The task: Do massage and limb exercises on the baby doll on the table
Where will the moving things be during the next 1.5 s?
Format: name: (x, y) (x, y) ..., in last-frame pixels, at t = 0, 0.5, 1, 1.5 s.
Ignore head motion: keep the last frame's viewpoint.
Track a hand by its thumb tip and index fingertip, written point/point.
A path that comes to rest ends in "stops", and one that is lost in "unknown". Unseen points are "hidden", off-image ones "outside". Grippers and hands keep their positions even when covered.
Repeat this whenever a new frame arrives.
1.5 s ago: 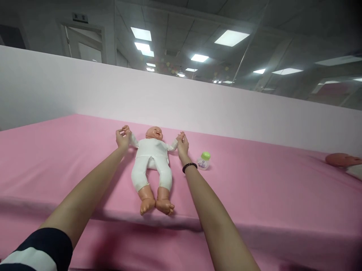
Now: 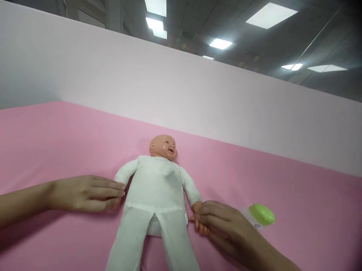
left hand: (106, 198)/(121, 205) (137, 145)/(131, 144) (124, 150)/(126, 146) (114, 187)/(121, 186)
right hand: (204, 221)/(198, 227) (184, 158)/(188, 160) (204, 171)/(202, 164) (211, 207)/(203, 199)

